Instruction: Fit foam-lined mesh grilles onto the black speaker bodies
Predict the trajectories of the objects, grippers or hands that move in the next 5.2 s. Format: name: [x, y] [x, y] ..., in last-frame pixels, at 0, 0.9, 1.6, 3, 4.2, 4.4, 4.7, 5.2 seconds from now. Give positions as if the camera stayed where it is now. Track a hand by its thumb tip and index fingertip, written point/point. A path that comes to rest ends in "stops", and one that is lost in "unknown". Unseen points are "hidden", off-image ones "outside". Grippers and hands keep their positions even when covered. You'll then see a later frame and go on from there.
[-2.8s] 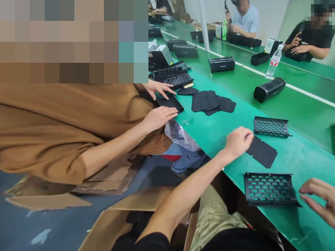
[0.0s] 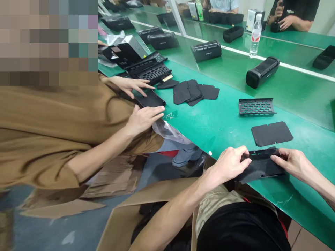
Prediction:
black perforated curved grille: [260, 165] [257, 174] [254, 182] [251, 182] stops
thin black foam sheet: [260, 167] [257, 176] [254, 183] [250, 184] stops
left hand: [249, 161]/[248, 160] [240, 156]/[234, 161] [234, 173]/[232, 164] [225, 176]/[231, 162] [226, 180]/[230, 161] [227, 177]/[230, 160] [227, 177]/[231, 160] [225, 169]/[229, 163]
right hand: [271, 157]/[281, 163] [276, 157]/[279, 156] [272, 172]/[276, 178] [270, 175]/[277, 185] stops

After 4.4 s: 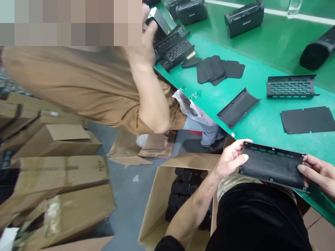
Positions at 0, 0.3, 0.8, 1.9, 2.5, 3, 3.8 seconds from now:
left hand: [249, 157]/[252, 142] [249, 157]/[253, 143] [248, 150]/[251, 145] [250, 147]/[250, 144] [248, 150]/[251, 142] [246, 155]/[250, 141] [245, 148]/[251, 140]

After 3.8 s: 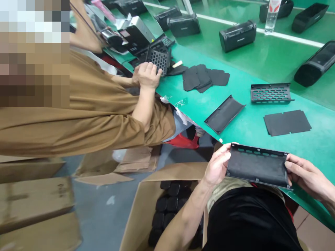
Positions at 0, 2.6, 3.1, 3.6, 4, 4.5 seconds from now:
black perforated curved grille: [259, 166] [236, 171] [242, 172] hidden hidden hidden
thin black foam sheet: [258, 168] [234, 173] hidden hidden hidden hidden
black speaker body: hidden hidden hidden [258, 161] [257, 144] [260, 141]
left hand: [232, 153]/[238, 145] [211, 169]/[250, 152] [230, 171]/[252, 142] [228, 175]/[253, 147] [228, 159]/[241, 128] [229, 153]/[244, 125]

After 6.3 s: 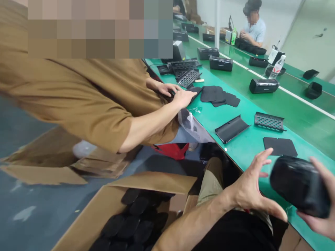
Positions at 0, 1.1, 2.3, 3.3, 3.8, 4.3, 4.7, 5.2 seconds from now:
black perforated curved grille: hidden [271, 193] [274, 186] [293, 167] hidden hidden hidden hidden
black speaker body: [300, 185] [274, 180] [274, 183] [294, 164] hidden hidden hidden hidden
foam-lined black curved grille: [232, 129] [232, 129] [232, 129] [232, 129] [232, 129] [231, 130] [246, 155] [253, 176]
left hand: [290, 225]/[273, 151] [251, 173]/[247, 150] [256, 164]/[249, 152] [253, 157]/[250, 147] [216, 139]/[215, 139] [214, 131]/[215, 130] [226, 141]/[226, 142] [235, 160]/[233, 158]
right hand: [288, 197]/[290, 163] [298, 193]/[297, 174] [303, 184]/[290, 177] [322, 172]/[311, 165] unknown

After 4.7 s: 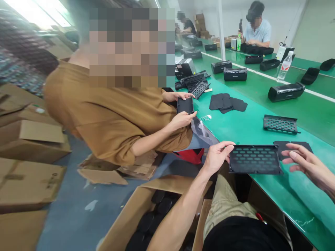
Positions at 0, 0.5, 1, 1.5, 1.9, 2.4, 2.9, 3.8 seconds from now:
foam-lined black curved grille: [255, 159] [264, 182] [264, 185] [265, 185] [266, 186] [265, 185] [264, 184] [263, 182]
left hand: [234, 146]/[235, 146] [242, 166]/[243, 162] [243, 173]/[244, 166] [244, 177]/[243, 167] [244, 178]/[244, 167] [244, 174]/[244, 167] [243, 175]/[242, 166] [240, 173]/[241, 165]
right hand: [290, 153]/[287, 148] [286, 178]/[286, 181] [284, 179]/[288, 187] [283, 177]/[289, 188] [284, 176]/[292, 190] [282, 177]/[288, 185] [281, 176]/[285, 181] [284, 175]/[285, 180]

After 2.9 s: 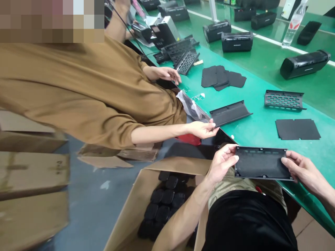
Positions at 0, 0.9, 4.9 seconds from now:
left hand: [241, 158]/[240, 148] [238, 156]/[239, 147] [238, 169]/[256, 142]
right hand: [281, 157]/[283, 160] [285, 155]/[284, 159] [273, 169]/[268, 132]

